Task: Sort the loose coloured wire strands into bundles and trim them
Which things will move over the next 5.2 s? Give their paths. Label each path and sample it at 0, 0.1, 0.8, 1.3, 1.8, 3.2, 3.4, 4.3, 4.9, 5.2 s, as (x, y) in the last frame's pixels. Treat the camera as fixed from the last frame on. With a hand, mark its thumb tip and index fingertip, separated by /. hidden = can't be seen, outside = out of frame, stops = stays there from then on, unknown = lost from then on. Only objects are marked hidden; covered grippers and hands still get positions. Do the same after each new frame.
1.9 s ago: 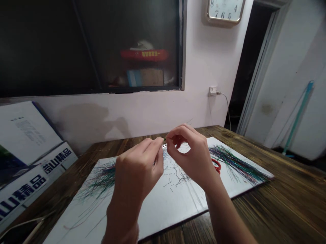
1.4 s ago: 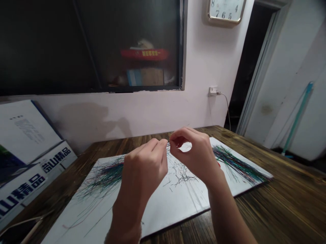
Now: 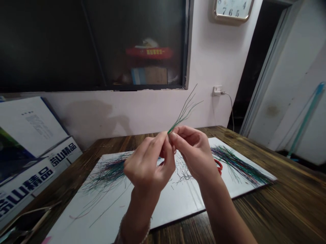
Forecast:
small bundle of green wire strands: (170, 131) (171, 131) (179, 136) (175, 139) (177, 143) (168, 130) (171, 130) (193, 140) (196, 143) (196, 145)
left hand: (165, 141)/(170, 136) (166, 142)/(172, 137) (174, 143)/(179, 144) (171, 145)/(176, 150) (175, 149)/(177, 159) (166, 138)/(170, 137) (166, 140)/(171, 133) (183, 150)/(192, 142) (186, 150)/(192, 142) (184, 151)/(193, 146)
right hand: (170, 136)/(171, 141) (171, 136)/(172, 142) (179, 145)/(179, 143) (177, 146)/(175, 144) (180, 150)/(179, 146) (193, 145)/(186, 141) (200, 140)/(192, 150) (192, 144)/(197, 162) (193, 153)/(196, 147) (193, 151)/(199, 147)

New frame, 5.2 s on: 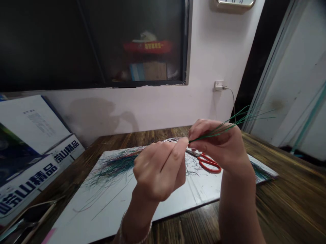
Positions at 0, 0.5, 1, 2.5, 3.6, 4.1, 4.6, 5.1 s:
small bundle of green wire strands: (191, 141) (184, 142) (181, 138) (180, 140) (165, 126) (179, 134) (180, 135) (178, 137)
left hand: (179, 147)/(187, 142) (179, 147)/(184, 150) (177, 143)/(181, 147) (174, 148)/(181, 155) (162, 135)/(167, 133) (172, 142)/(175, 139) (175, 142)/(178, 139) (175, 143)/(179, 144)
right hand: (188, 148)/(194, 143) (184, 142)/(186, 145) (186, 140)/(181, 138) (184, 148)/(176, 142) (181, 133)/(178, 131) (187, 128)/(182, 137) (181, 137)/(181, 140) (179, 135)/(181, 139)

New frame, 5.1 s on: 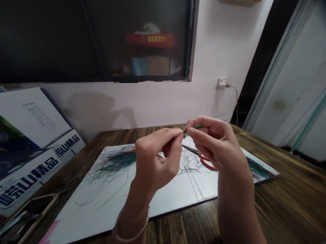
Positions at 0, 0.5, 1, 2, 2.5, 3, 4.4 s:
small bundle of green wire strands: (185, 131) (181, 135) (184, 126) (184, 131) (181, 131) (184, 125) (176, 135)
left hand: (182, 138)/(186, 140) (177, 139)/(182, 152) (180, 135)/(185, 132) (181, 133)/(187, 151) (176, 130)/(187, 149) (179, 134)/(184, 127) (173, 141)/(176, 142)
right hand: (187, 130)/(189, 134) (182, 138)/(184, 136) (185, 126)/(186, 128) (185, 131)/(187, 131) (185, 131)/(186, 133) (181, 127)/(184, 127) (181, 136)/(179, 139)

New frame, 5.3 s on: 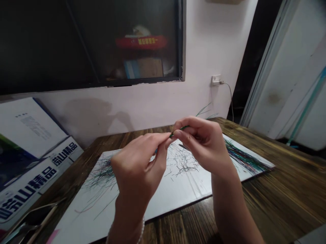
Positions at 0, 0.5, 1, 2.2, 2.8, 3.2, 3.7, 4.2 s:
small bundle of green wire strands: (172, 134) (173, 138) (169, 143) (173, 132) (180, 132) (182, 130) (178, 129) (171, 129)
left hand: (169, 142)/(176, 139) (168, 141)/(176, 153) (170, 139)/(166, 165) (167, 138)/(170, 133) (167, 142)/(176, 138) (169, 148)/(179, 137) (170, 143)/(179, 130) (162, 141)/(173, 132)
right hand: (174, 133)/(174, 136) (175, 139)/(176, 144) (173, 141)/(172, 145) (179, 131)/(179, 133) (182, 130)/(183, 132) (183, 129)/(184, 132) (182, 130)/(183, 132) (174, 131)/(175, 133)

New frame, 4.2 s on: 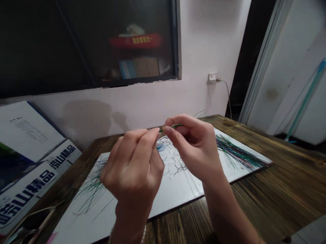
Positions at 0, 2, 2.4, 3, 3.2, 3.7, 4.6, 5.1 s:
small bundle of green wire strands: (161, 130) (149, 126) (162, 127) (164, 128) (168, 130) (172, 133) (188, 139) (190, 140)
red-handled scissors: hidden hidden (195, 152) (197, 144) (202, 140) (205, 164) (204, 175) (205, 175)
left hand: (153, 143)/(163, 133) (147, 136)/(150, 135) (158, 138)/(161, 136) (161, 136)/(164, 134) (162, 138)/(167, 135) (169, 138)/(172, 137) (182, 144)/(190, 143) (185, 144)/(190, 144)

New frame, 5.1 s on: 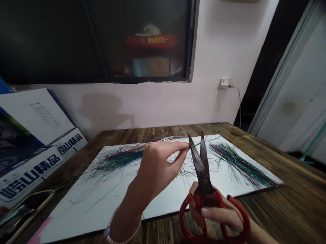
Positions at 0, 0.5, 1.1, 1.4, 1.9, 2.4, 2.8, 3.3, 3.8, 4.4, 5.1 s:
small bundle of green wire strands: (193, 146) (194, 148) (187, 144) (185, 145) (180, 140) (185, 140) (186, 141) (184, 141) (183, 136) (175, 132) (172, 138)
red-handled scissors: (205, 186) (209, 190) (203, 180) (202, 177) (206, 174) (204, 190) (204, 190) (204, 188) (208, 180) (201, 169) (191, 166)
left hand: (186, 150)/(192, 150) (187, 150)/(193, 154) (184, 147)/(188, 147) (182, 147)/(185, 148) (179, 143)/(181, 147) (183, 145)/(187, 147) (184, 146)/(187, 146) (182, 145)/(186, 147) (177, 139)/(183, 138) (165, 138)/(171, 133) (166, 142)/(169, 143)
right hand: (204, 217)/(197, 212) (210, 217)/(198, 209) (199, 192)/(200, 214) (199, 188)/(209, 215) (198, 207)/(190, 197) (203, 212)/(198, 222) (203, 214)/(197, 214) (201, 204)/(203, 221) (194, 191)/(200, 198) (193, 175)/(199, 176) (196, 170)/(195, 170)

